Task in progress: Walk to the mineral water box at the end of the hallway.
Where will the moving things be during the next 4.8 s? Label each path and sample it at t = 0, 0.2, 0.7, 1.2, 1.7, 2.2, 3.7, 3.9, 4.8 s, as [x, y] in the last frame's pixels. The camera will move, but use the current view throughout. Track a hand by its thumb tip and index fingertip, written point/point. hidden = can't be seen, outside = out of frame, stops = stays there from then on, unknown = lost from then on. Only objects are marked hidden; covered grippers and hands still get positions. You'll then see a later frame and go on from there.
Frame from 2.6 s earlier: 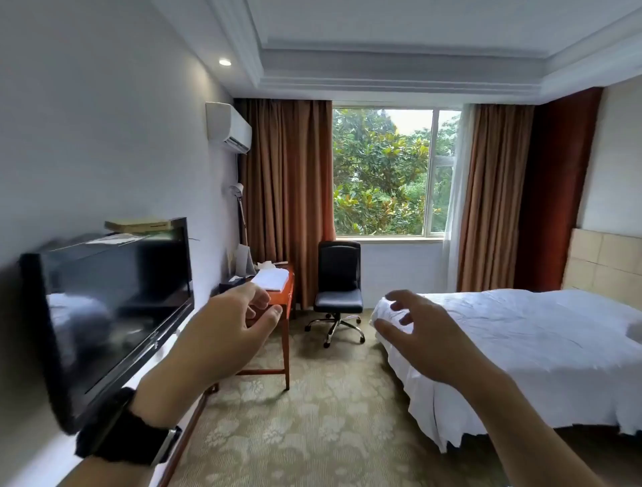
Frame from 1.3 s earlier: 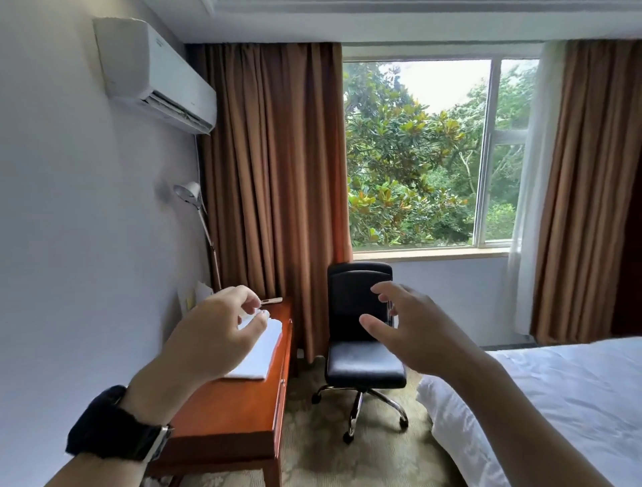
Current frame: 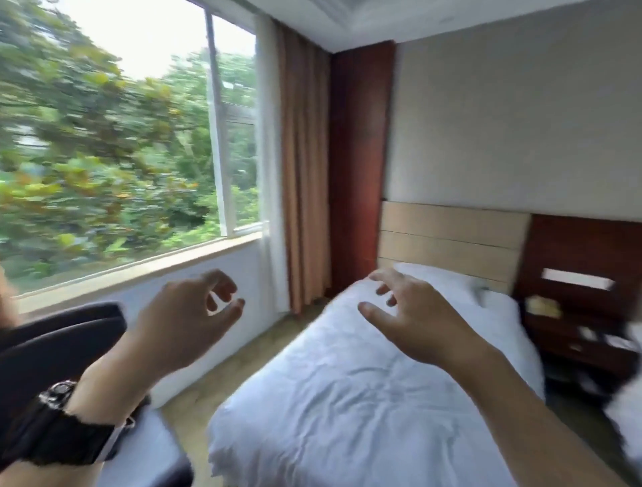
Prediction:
left hand: [244, 300]/[238, 294] [363, 307]/[353, 305] outside unknown
right hand: [359, 303]/[366, 275] [502, 332]/[510, 304] unknown

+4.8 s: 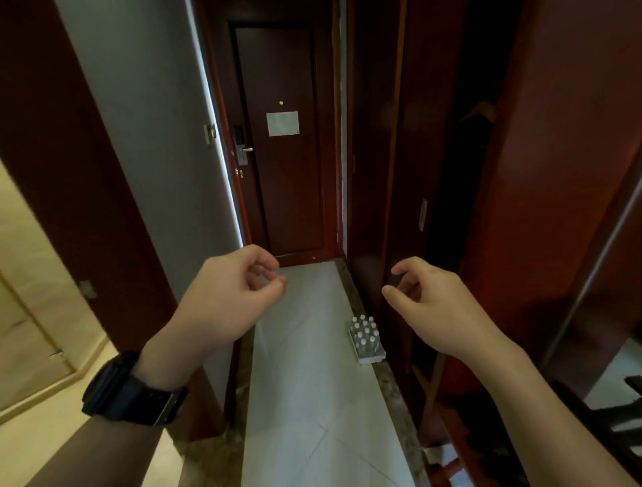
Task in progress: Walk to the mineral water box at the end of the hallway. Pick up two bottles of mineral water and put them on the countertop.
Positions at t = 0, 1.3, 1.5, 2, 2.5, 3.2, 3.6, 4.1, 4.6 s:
clear water bottle with white cap: hidden [346, 302] [346, 302] [346, 302] [357, 334] [352, 313] [348, 228] [339, 139] [346, 129]
clear water bottle with white cap: hidden [355, 327] [355, 327] [355, 327] [358, 343] [358, 323] [359, 239] [357, 142] [363, 119]
left hand: [284, 279]/[280, 270] [299, 185]/[298, 184] [317, 216]/[317, 216] [346, 293]/[347, 290] [362, 337]/[361, 335] [360, 313]/[359, 312] [355, 226]/[357, 228] [366, 130]/[360, 134] [370, 116]/[378, 125]
right hand: [381, 284]/[387, 268] [324, 186]/[327, 186] [339, 220]/[343, 221] [359, 299]/[364, 302] [358, 341]/[364, 338] [361, 323]/[364, 321] [371, 236]/[372, 237] [381, 127]/[372, 129] [385, 96]/[378, 103]

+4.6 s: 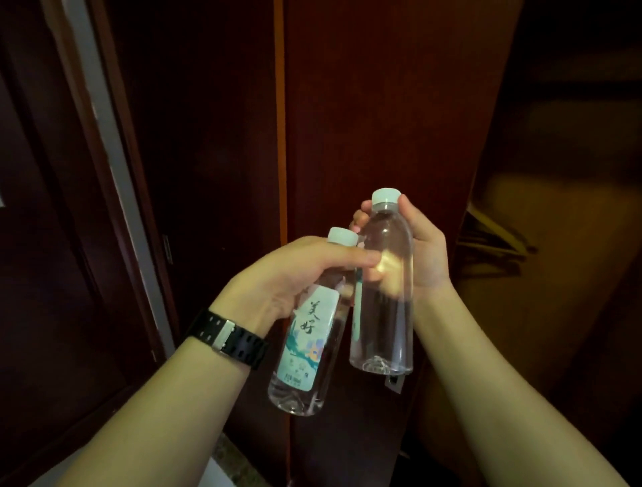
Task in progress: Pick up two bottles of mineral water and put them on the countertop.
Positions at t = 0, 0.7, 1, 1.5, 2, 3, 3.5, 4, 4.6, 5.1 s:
clear water bottle with white cap: [312, 326] [469, 408] outside hidden hidden hidden hidden hidden hidden hidden
clear water bottle with white cap: [383, 289] [559, 398] outside hidden hidden hidden hidden hidden hidden hidden
left hand: [380, 264]/[378, 272] [561, 351]/[566, 356] outside unknown
right hand: [391, 195]/[360, 210] [549, 312]/[568, 326] outside unknown

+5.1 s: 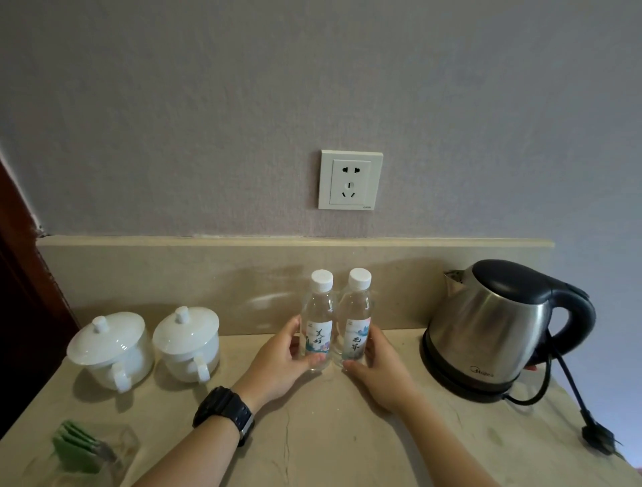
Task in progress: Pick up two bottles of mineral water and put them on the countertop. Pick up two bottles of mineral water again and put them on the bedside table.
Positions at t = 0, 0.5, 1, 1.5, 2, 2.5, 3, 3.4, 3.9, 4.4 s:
clear water bottle with white cap: [319, 323] [312, 338] stops
left hand: [328, 359]/[316, 322] [302, 378]/[297, 358] unknown
right hand: [346, 368]/[353, 324] [363, 367]/[389, 334] outside unknown

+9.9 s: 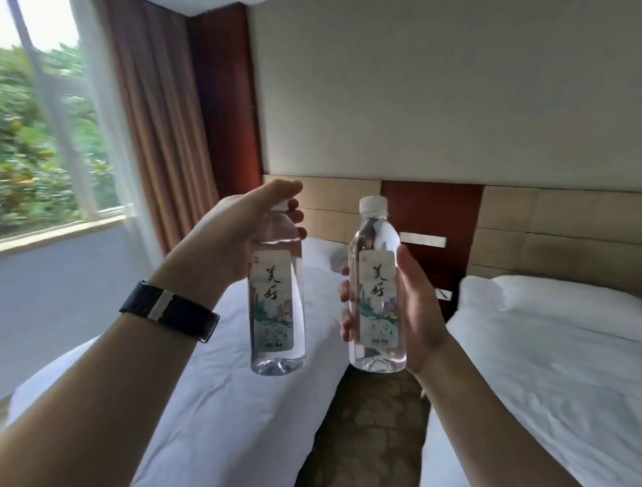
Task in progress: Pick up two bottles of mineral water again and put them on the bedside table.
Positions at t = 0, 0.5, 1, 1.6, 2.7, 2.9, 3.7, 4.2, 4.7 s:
clear water bottle with white cap: [276, 291] [364, 222] [387, 187] [406, 180] [411, 261] [411, 265] [413, 263] stops
clear water bottle with white cap: [376, 289] [409, 222] [411, 183] [422, 178] [420, 264] [419, 266] [421, 265] stops
left hand: [302, 188]/[302, 209] [387, 170]/[384, 180] [401, 155]/[400, 163] [415, 160]/[415, 165] [417, 251]/[415, 255] [417, 255]/[416, 258] [416, 265]/[416, 258] [417, 271]/[418, 263] [413, 261]/[412, 258]
right hand: [389, 250]/[339, 277] [416, 203]/[395, 214] [414, 176]/[404, 183] [423, 173]/[418, 178] [420, 265]/[418, 259] [420, 267]/[418, 261] [421, 268]/[422, 258] [421, 270]/[423, 261] [423, 268]/[432, 258]

